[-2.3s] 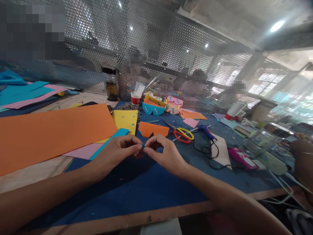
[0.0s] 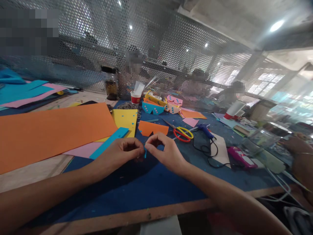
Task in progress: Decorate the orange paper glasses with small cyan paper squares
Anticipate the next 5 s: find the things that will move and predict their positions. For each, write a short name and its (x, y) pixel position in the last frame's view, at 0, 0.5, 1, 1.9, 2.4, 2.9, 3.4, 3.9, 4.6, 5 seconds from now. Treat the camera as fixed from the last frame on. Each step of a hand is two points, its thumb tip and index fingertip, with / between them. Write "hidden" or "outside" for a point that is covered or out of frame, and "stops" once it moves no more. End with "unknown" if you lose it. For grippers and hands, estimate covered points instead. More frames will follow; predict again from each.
small cyan paper piece: (145, 153) (145, 151) (144, 151) (142, 147) (143, 149) (142, 148) (143, 148) (142, 149) (144, 147) (144, 147)
left hand: (147, 152)/(144, 155) (147, 154)/(144, 156) (146, 148)/(143, 154) (144, 146)/(143, 151) (144, 146)/(142, 150) (143, 144)/(142, 149) (143, 144)/(142, 150) (144, 146)/(142, 152) (147, 150)/(143, 151) (148, 151)/(143, 151)
right hand: (147, 145)/(147, 146) (147, 146)/(146, 146) (146, 148)/(145, 148) (146, 149)/(144, 149) (146, 150)/(144, 149) (146, 149)/(143, 149) (145, 150)/(143, 148) (145, 152)/(142, 151) (144, 147)/(145, 145) (144, 148)/(145, 146)

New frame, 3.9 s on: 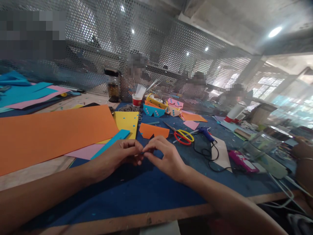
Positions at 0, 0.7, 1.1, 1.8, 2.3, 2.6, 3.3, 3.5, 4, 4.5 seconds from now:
left hand: (145, 149)/(143, 154) (148, 152)/(144, 153) (149, 154)/(144, 154) (147, 155)/(145, 156) (149, 155)/(145, 157) (149, 153)/(145, 156) (151, 154)/(146, 156) (151, 153)/(145, 156) (149, 154)/(144, 156) (151, 153)/(146, 154)

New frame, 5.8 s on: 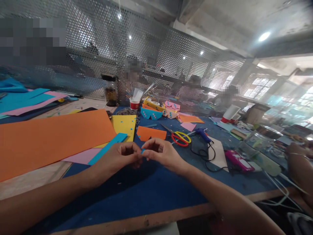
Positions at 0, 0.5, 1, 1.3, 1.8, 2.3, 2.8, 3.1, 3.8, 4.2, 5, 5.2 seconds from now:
right hand: (141, 154)/(143, 149) (143, 151)/(145, 153) (145, 148)/(147, 150) (144, 150)/(147, 151) (144, 149)/(146, 152) (145, 149)/(144, 151) (141, 155)/(142, 151) (145, 147)/(144, 148) (146, 149)/(147, 151) (144, 151)/(145, 152) stops

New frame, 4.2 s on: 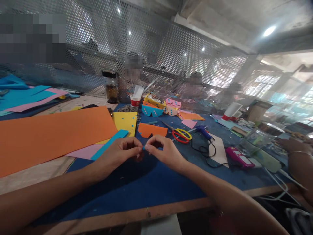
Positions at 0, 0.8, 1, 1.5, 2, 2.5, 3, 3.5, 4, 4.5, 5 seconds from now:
right hand: (146, 146)/(147, 148) (146, 147)/(146, 149) (145, 147)/(146, 149) (145, 147)/(146, 148) (143, 153)/(143, 151) (144, 153)/(143, 152) (143, 154)/(145, 154) (142, 155)/(144, 153) (144, 153)/(145, 152) (144, 151)/(145, 151) (145, 150)/(145, 149)

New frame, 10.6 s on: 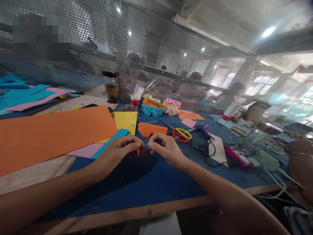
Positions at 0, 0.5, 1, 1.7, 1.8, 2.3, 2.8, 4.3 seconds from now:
small cyan paper piece: (147, 146) (145, 148) (142, 145) (141, 142) (141, 141) (142, 144) (145, 146) (132, 129)
red and yellow scissors: (176, 131) (176, 131) (176, 131) (183, 126) (181, 119) (156, 128) (159, 131) (148, 145)
left hand: (144, 143)/(144, 151) (147, 148)/(143, 152) (144, 144)/(141, 148) (142, 142)/(139, 147) (141, 141)/(138, 147) (143, 144)/(139, 150) (145, 144)/(143, 148) (134, 132)/(131, 134)
right hand: (148, 144)/(150, 147) (144, 148)/(146, 150) (179, 132)/(182, 132) (178, 126)/(182, 128) (173, 125)/(175, 126) (142, 146)/(148, 144) (144, 149)/(149, 146) (150, 155)/(153, 151)

